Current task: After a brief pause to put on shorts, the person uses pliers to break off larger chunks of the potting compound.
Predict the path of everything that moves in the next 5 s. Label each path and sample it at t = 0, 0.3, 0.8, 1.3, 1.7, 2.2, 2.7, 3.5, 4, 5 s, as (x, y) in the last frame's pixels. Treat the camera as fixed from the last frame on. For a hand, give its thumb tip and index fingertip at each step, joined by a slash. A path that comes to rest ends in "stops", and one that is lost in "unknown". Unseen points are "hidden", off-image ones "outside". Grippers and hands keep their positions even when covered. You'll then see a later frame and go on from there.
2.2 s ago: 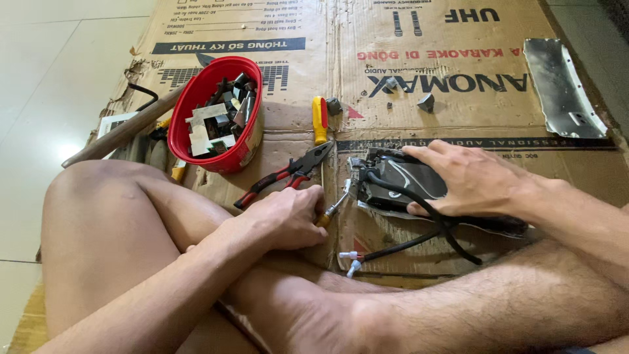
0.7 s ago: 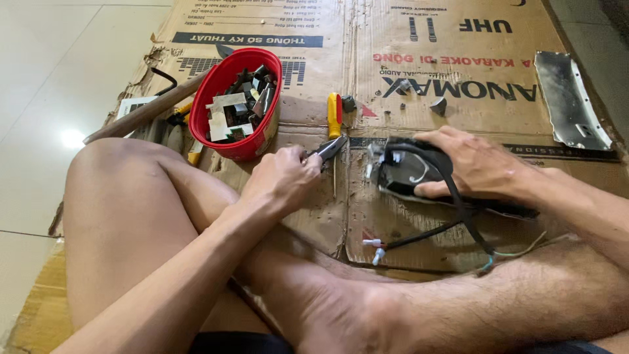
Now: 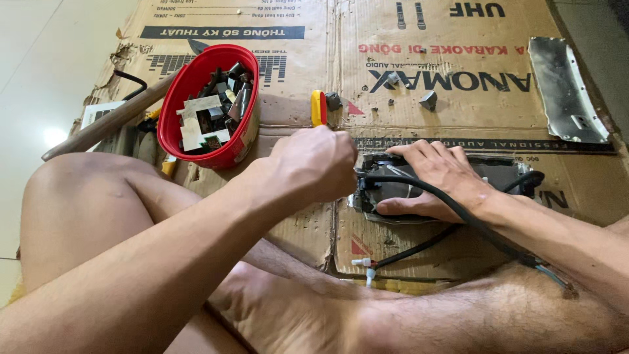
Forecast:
black potted electronic unit with cables: (442, 189) (439, 187) (459, 188) (468, 195) (466, 196) (461, 199) (460, 197) (459, 198) (456, 199) (453, 200)
yellow and red screwdriver: (318, 112) (318, 112) (318, 112) (318, 112) (318, 112) (318, 112) (283, 118) (320, 116) (331, 161) (370, 192)
small amber-handled screwdriver: (333, 172) (349, 176) (291, 159) (269, 136) (263, 143) stops
red and black pliers: (294, 172) (294, 172) (294, 172) (294, 172) (306, 169) (327, 198) (310, 215) (284, 243) stops
left hand: (349, 168)/(341, 177) (334, 189)/(341, 177) (292, 165)/(292, 165) (284, 169)/(281, 148) (293, 204)/(291, 176) (312, 200)/(309, 182) (292, 170)/(298, 158) (306, 110)/(321, 96) (339, 175)/(321, 182) (356, 222)/(353, 207)
right hand: (379, 209)/(388, 151) (378, 208)/(389, 150) (399, 192)/(428, 145) (412, 183)/(425, 173) (401, 193)/(428, 177) (404, 196)/(434, 174) (406, 192)/(432, 169) (400, 190)/(422, 168) (399, 197)/(421, 165) (395, 194)/(418, 167)

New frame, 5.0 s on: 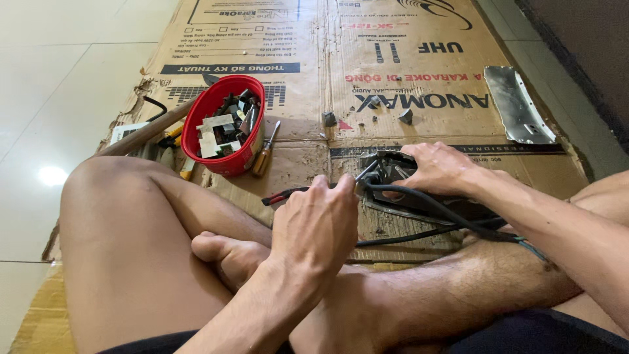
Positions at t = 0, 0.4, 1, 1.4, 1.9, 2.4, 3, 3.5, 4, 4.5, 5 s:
yellow and red screwdriver: (358, 178) (355, 185) (349, 192) (365, 179) (367, 187) (366, 184) (358, 193) (365, 184) (361, 171) (357, 176) (355, 171)
left hand: (348, 205)/(345, 195) (350, 204)/(347, 197) (343, 207)/(340, 193) (369, 202)/(359, 213) (378, 201)/(363, 207) (360, 181)/(376, 195) (358, 190)/(364, 200) (355, 194)/(357, 199) (341, 197)/(344, 191) (347, 194)/(337, 185) (349, 180)/(328, 176)

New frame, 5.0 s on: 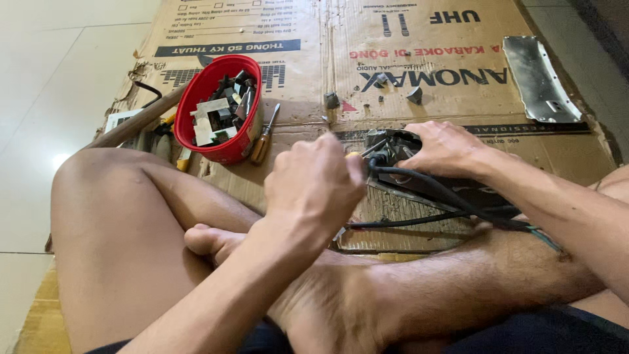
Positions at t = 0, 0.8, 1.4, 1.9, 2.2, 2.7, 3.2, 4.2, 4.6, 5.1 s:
yellow and red screwdriver: (358, 157) (369, 169) (367, 153) (368, 151) (355, 151) (354, 156) (347, 164) (350, 167) stops
left hand: (351, 167)/(329, 162) (350, 191)/(341, 166) (353, 163)/(329, 169) (354, 157)/(329, 157) (344, 164)/(326, 157) (345, 153)/(322, 175) (344, 173)/(323, 160) (335, 186)/(320, 163) (356, 181)/(319, 173) (343, 176)/(320, 162)

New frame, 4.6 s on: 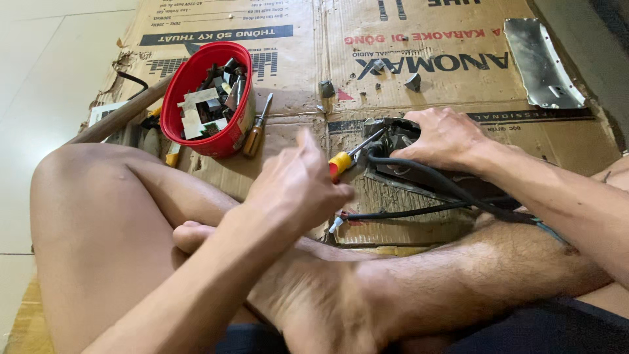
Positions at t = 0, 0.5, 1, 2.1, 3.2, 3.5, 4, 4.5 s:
yellow and red screwdriver: (345, 159) (346, 158) (344, 157) (342, 149) (364, 132) (367, 127) (354, 133) (363, 128)
left hand: (351, 174)/(312, 165) (337, 168)/(313, 153) (332, 153)/(321, 177) (329, 148)/(319, 169) (351, 136)/(338, 148) (340, 115)/(337, 125) (333, 139)/(324, 149) (343, 127)/(338, 136)
right hand: (383, 155)/(402, 136) (385, 155)/(403, 137) (384, 157)/(405, 138) (385, 155)/(403, 133) (392, 149)/(403, 122) (393, 148)/(402, 129) stops

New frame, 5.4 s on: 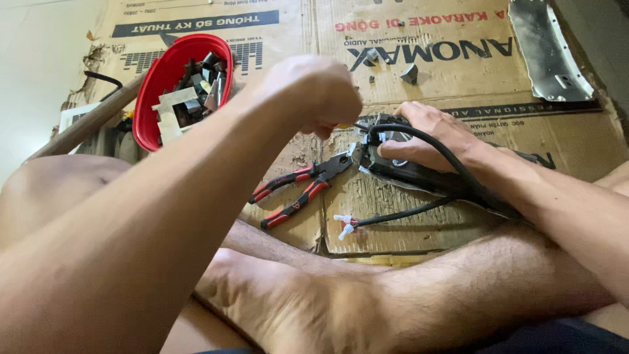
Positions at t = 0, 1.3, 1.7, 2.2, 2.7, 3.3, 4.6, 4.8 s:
black potted electronic unit with cables: (437, 165) (442, 164) (439, 163) (440, 162) (445, 162) (449, 163) (446, 160) (451, 145)
yellow and red screwdriver: (349, 125) (331, 131) (325, 144) (328, 158) (316, 139) (313, 108) (293, 141) (294, 140)
red and black pliers: (307, 185) (307, 185) (307, 185) (307, 185) (307, 185) (307, 185) (324, 173) (306, 181)
left hand: (343, 116)/(336, 116) (331, 129)/(316, 143) (324, 133)/(319, 152) (326, 150)/(322, 168) (316, 141)/(314, 160) (312, 134)/(305, 130) (313, 179)/(306, 178) (291, 153)/(269, 134)
right hand: (380, 152)/(395, 128) (383, 145)/(397, 131) (379, 148)/(395, 128) (381, 150)/(396, 129) (377, 144)/(394, 127) (399, 109)/(398, 101) (402, 168)/(416, 119) (404, 149)/(423, 114)

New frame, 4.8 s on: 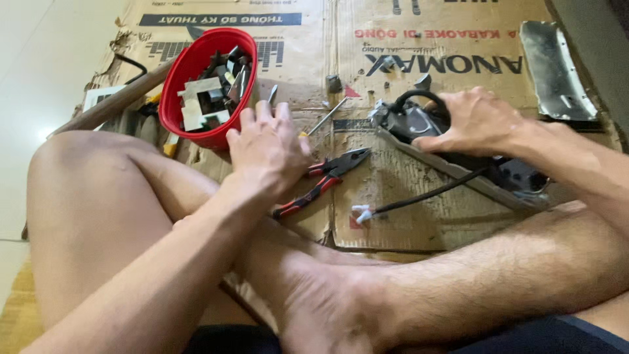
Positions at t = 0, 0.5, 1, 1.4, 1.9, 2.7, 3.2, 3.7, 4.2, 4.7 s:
black potted electronic unit with cables: (457, 152) (452, 156) (460, 157) (445, 156) (442, 154) (448, 155) (450, 154) stops
yellow and red screwdriver: (308, 136) (328, 124) (349, 143) (367, 157) (366, 175) (373, 177) (374, 176) (372, 172) (374, 166) (374, 166)
left hand: (304, 148)/(284, 129) (320, 134)/(305, 149) (410, 119)/(392, 131) (365, 169)/(352, 180) (363, 184)/(352, 196) (378, 185)/(368, 189) (382, 188)/(368, 189) (375, 182)/(364, 185) (374, 170)/(364, 181) (372, 169)/(362, 187)
right hand: (412, 153)/(431, 122) (403, 161)/(438, 129) (398, 162)/(430, 133) (402, 161)/(428, 127) (401, 156)/(431, 121) (396, 153)/(420, 108) (401, 151)/(421, 107) (399, 150)/(409, 98) (404, 152)/(406, 95) (411, 161)/(428, 106)

